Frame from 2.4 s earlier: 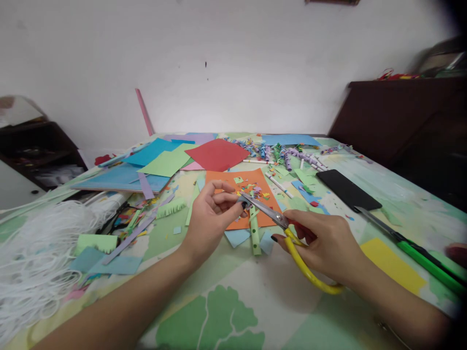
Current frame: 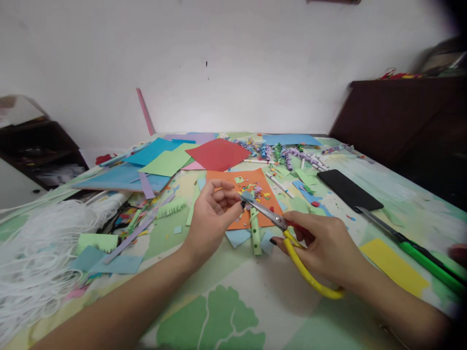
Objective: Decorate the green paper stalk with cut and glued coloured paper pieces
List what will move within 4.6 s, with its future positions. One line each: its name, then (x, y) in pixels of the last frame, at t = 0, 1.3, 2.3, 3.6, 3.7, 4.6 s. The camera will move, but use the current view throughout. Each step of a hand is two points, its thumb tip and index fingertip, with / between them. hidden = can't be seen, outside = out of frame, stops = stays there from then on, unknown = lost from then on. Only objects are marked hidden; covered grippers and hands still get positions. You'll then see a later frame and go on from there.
small light blue paper cutout: (246, 202) (245, 200) (244, 200) (239, 197) stops
left hand: (246, 203)/(232, 190) (248, 204)/(237, 190) (246, 204)/(234, 190) (240, 198)/(227, 186) (239, 198)/(227, 187) (235, 198)/(224, 185)
right hand: (276, 239)/(282, 228) (274, 245)/(284, 239) (273, 244)/(282, 239) (274, 239)/(282, 229) (275, 239)/(283, 230) (282, 231)/(285, 224)

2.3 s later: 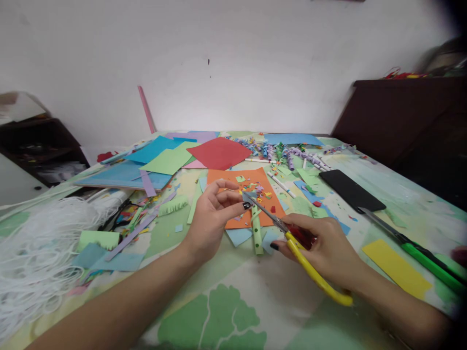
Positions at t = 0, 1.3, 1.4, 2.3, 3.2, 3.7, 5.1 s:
scissors with yellow and red handles: (286, 229) (287, 225) (287, 225) (286, 223) (308, 206) (317, 207) (317, 207)
small light blue paper cutout: (247, 199) (242, 196) (242, 196) (240, 196) (245, 201) (268, 221) (273, 230)
left hand: (248, 204)/(236, 189) (242, 197)/(230, 185) (242, 197)/(229, 186) (237, 197)/(226, 184) (246, 203)/(237, 193) (266, 221)/(256, 208) (277, 235)/(266, 219)
right hand: (275, 243)/(284, 239) (276, 238)/(283, 229) (277, 238)/(285, 230) (284, 230)/(287, 224) (314, 212)/(310, 206) (282, 216)/(275, 219) (272, 228)/(275, 231)

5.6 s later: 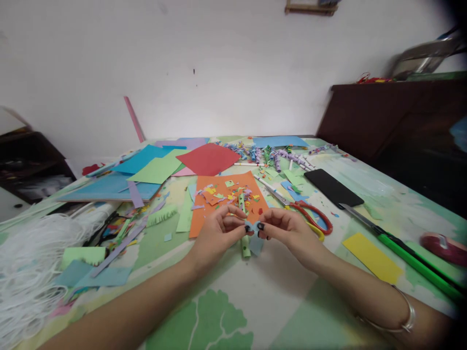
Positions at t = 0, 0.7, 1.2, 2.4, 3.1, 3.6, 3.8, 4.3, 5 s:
small light blue paper cutout: (254, 228) (264, 211) (256, 236) (258, 236) (265, 229) (267, 221) (275, 223) (273, 265) (262, 262)
green dotted paper stalk: (244, 219) (244, 219) (244, 219) (244, 219) (244, 217) (246, 210) (239, 210) (228, 221) (241, 218)
left hand: (253, 225)/(245, 218) (245, 218)/(237, 213) (253, 244)/(249, 241) (254, 231)/(249, 234) (246, 233)/(238, 241) (239, 238)/(234, 241) (235, 241)/(229, 239) (237, 254)/(225, 237) (242, 256)/(234, 233)
right hand: (259, 227)/(259, 228) (270, 214)/(271, 216) (267, 229)/(262, 231) (269, 232)/(268, 238) (273, 227)/(270, 227) (272, 222)/(274, 223) (280, 224)/(278, 222) (279, 271)/(276, 257) (271, 265)/(273, 259)

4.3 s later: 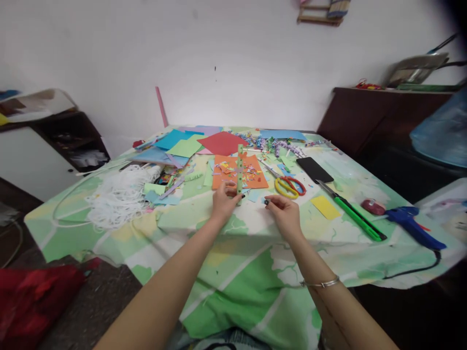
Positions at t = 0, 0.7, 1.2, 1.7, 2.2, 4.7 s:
small light blue paper cutout: (263, 200) (257, 195) (253, 191) (248, 192) (249, 193) (248, 204)
green dotted paper stalk: (240, 173) (247, 172) (248, 173) (252, 176) (254, 174) (258, 181)
left hand: (243, 195)/(236, 186) (246, 195)/(242, 183) (247, 197)/(247, 188) (249, 200)/(251, 192) (251, 199)/(250, 192) (249, 201)/(248, 203)
right hand: (266, 201)/(266, 198) (261, 195)/(263, 195) (257, 191)/(259, 190) (253, 190)/(256, 192) (254, 189)/(257, 192) unknown

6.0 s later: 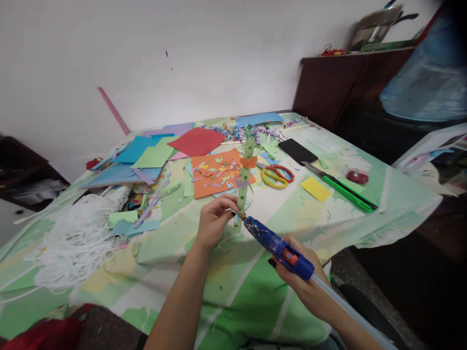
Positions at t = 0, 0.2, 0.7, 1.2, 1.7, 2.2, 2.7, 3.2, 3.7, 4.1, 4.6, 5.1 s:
blue hot glue gun: (277, 247) (277, 247) (276, 247) (282, 248) (275, 248) (280, 248) (314, 255) (420, 181) (400, 189) stops
right hand: (275, 264)/(284, 263) (275, 263)/(285, 262) (273, 262)/(285, 262) (277, 262)/(288, 261) (274, 262)/(282, 261) (276, 263)/(287, 261) (297, 251)/(299, 240) (404, 197)/(433, 196) (327, 197)/(331, 190) (248, 210)/(247, 212) (248, 207)/(249, 209) (245, 204)/(252, 207)

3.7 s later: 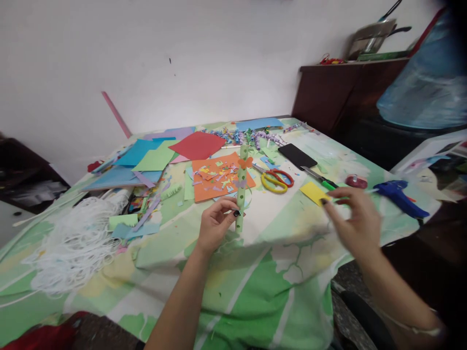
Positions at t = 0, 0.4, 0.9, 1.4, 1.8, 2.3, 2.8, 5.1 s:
small light blue paper cutout: (239, 213) (238, 212) (241, 211) (240, 210) (239, 206) (238, 205) (233, 201) (202, 186)
green dotted paper stalk: (242, 183) (241, 183) (243, 183) (242, 183) (240, 180) (239, 180) (229, 179) (203, 174)
left hand: (239, 213)/(238, 211) (238, 212)/(237, 211) (239, 214)/(239, 212) (238, 214)/(237, 211) (240, 213)/(231, 203) (240, 212)/(230, 203) (235, 207)/(224, 198) (206, 194)/(197, 185)
right hand: (326, 203)/(330, 195) (248, 214)/(247, 217) (248, 212)/(249, 214) (245, 209)/(252, 211) (250, 205)/(254, 204) (242, 204)/(253, 196) (251, 203)/(258, 195) unknown

